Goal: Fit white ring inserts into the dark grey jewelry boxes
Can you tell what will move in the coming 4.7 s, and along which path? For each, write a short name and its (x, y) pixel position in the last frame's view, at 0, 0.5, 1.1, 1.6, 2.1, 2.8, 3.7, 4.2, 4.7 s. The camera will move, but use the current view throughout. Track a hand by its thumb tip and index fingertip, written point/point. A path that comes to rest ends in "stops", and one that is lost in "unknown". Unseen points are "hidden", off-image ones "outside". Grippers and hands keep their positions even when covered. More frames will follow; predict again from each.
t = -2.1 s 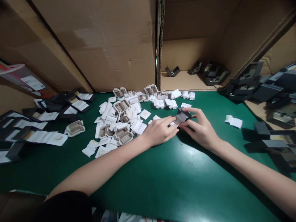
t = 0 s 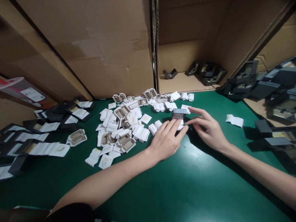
dark grey jewelry box: (179, 118) (177, 116) (177, 116) (177, 116) (183, 121) (184, 122) (184, 123) stops
white ring insert: (180, 125) (176, 118) (176, 118) hidden hidden hidden (186, 129) (186, 129) hidden
flat white lid liner: (146, 118) (146, 118) (151, 115) (180, 127) (184, 127) (185, 132) (199, 117) (203, 118) (190, 127)
left hand: (179, 137)/(187, 128) (149, 116)/(153, 112) (150, 116)/(152, 117) (177, 127)/(176, 125) (176, 134)/(178, 130) (177, 136)/(187, 131) (176, 136)/(185, 132) (177, 136)/(185, 132) (180, 138)/(184, 133)
right hand: (194, 124)/(185, 125) (194, 124)/(190, 130) (189, 132)/(181, 132) (190, 131)/(184, 127) (190, 128)/(187, 120) (187, 132)/(187, 133) (200, 118)/(195, 109) (204, 119)/(203, 117) (195, 126)/(191, 119)

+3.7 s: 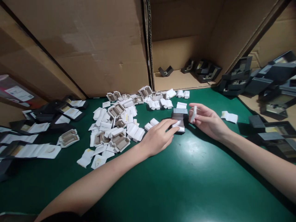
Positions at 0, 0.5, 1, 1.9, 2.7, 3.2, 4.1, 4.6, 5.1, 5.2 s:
dark grey jewelry box: (179, 121) (179, 121) (178, 122) (178, 123) (179, 121) (178, 121) (183, 130) stops
white ring insert: (179, 126) (180, 126) hidden hidden (182, 125) (181, 125) (186, 133) (188, 135) stops
flat white lid liner: (193, 114) (198, 115) (185, 125) (183, 124) (179, 120) (178, 120) (181, 123) stops
left hand: (171, 134)/(180, 130) (172, 134)/(180, 130) (175, 136)/(179, 130) (174, 136)/(180, 135) (173, 132)/(181, 128) (172, 133)/(180, 131) (180, 142)/(185, 141) (183, 144)/(187, 141) (176, 140)/(184, 130) (177, 140)/(185, 130)
right hand: (195, 115)/(190, 106) (199, 116)/(198, 114) (190, 123)/(186, 116) (189, 123)/(188, 122) (188, 119)/(186, 119) (185, 122)/(178, 120) (187, 121)/(187, 120) (185, 121)/(185, 119) (186, 122)/(185, 121) (186, 122)/(186, 122)

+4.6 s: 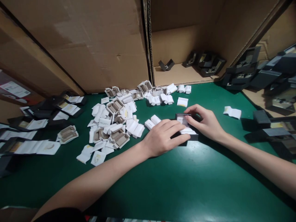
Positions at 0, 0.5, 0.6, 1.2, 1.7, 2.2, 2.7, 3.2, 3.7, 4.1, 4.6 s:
dark grey jewelry box: (186, 128) (186, 127) (186, 127) (188, 129) (185, 141) (123, 96) (60, 99) (71, 102) (74, 101) (77, 100) (77, 100)
white ring insert: (189, 131) (189, 131) (189, 131) (190, 133) (187, 145) (140, 106) hidden hidden hidden hidden hidden
flat white lid liner: (183, 120) (182, 120) (182, 120) (183, 121) (162, 108) (135, 93) hidden hidden hidden hidden hidden
left hand: (184, 140)/(187, 137) (176, 136)/(185, 126) (177, 136)/(185, 126) (183, 140)/(189, 128) (178, 135)/(181, 124) (126, 95)/(128, 84) (72, 99)/(68, 92) (83, 99)/(76, 96) (95, 92)/(96, 91) (116, 96)/(120, 97) (122, 99)/(122, 93)
right hand: (186, 116)/(185, 114) (186, 118)/(186, 117) (187, 118)/(186, 117) (185, 121)/(186, 116) (186, 130)/(182, 129) (188, 131)/(185, 126) (184, 135)/(180, 135) (182, 138)/(177, 137) (182, 137)/(177, 137) (181, 135)/(177, 136) (229, 90)/(233, 82)

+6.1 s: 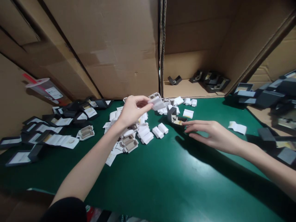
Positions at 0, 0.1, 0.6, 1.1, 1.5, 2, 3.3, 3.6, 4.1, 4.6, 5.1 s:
dark grey jewelry box: (175, 117) (174, 116) (174, 116) (174, 116) (174, 116) (176, 118) (183, 125) (183, 126) (184, 126) (184, 127) (186, 128)
white ring insert: (157, 102) (169, 110) (180, 147) (202, 125) (195, 122) (194, 121) (184, 127) (186, 129) (189, 132) (192, 134) (196, 135)
left hand: (154, 105)/(154, 106) (161, 113)/(164, 114) (182, 137)/(184, 141) (175, 138)/(182, 134) (179, 142)/(186, 135) (179, 143)/(186, 134) (177, 141)/(180, 140) stops
right hand: (191, 136)/(184, 134) (192, 133)/(184, 129) (183, 151)/(181, 150) (198, 125)/(195, 125) (199, 120)/(198, 126) (199, 119)/(197, 121) (192, 131)/(185, 129) (193, 132)/(190, 130) (197, 132)/(191, 133) (196, 131)/(191, 131) (192, 129)/(199, 126)

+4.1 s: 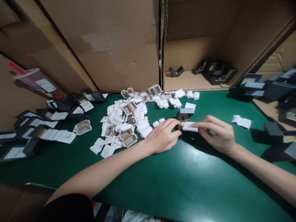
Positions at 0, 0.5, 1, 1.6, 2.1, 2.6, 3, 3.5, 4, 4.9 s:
white ring insert: (190, 126) (194, 128) (197, 130) (197, 137) (188, 124) (186, 123) (185, 121) (185, 120) (187, 119) (188, 118)
left hand: (177, 136)/(180, 135) (177, 137)/(181, 136) (177, 137)/(182, 136) (177, 135)/(180, 134) (176, 136)/(178, 136) (182, 139)/(181, 140) (179, 139)/(183, 138) (178, 138)/(184, 134) (176, 137)/(183, 132) (176, 136)/(185, 128)
right hand: (199, 126)/(192, 127) (198, 125)/(193, 125) (194, 123)/(201, 121) (197, 131)/(202, 135) (199, 125)/(194, 125) (195, 124)/(189, 126) (194, 123)/(188, 121) (194, 124)/(185, 120) (195, 127)/(187, 128) (199, 124)/(195, 122)

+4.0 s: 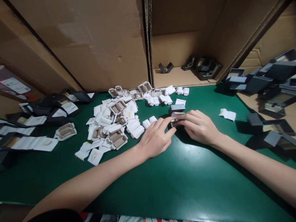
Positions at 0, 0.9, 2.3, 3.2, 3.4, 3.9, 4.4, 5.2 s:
dark grey jewelry box: (177, 115) (176, 113) (175, 113) (175, 112) (175, 112) (174, 112) stops
white ring insert: (178, 116) (178, 115) (174, 116) (174, 115) (174, 115) (173, 113) (172, 114) (172, 111)
left hand: (168, 135)/(174, 130) (167, 134)/(176, 125) (170, 135)/(177, 125) (170, 135)/(176, 125) (170, 135)/(176, 125) (173, 132)/(175, 120) (174, 132)/(173, 119) (175, 129)/(173, 119)
right hand: (185, 123)/(178, 125) (188, 120)/(184, 119) (181, 123)/(178, 118) (178, 124)/(177, 112) (178, 125)/(177, 113) (177, 127)/(174, 119) (175, 128)/(172, 114) (174, 124)/(173, 112)

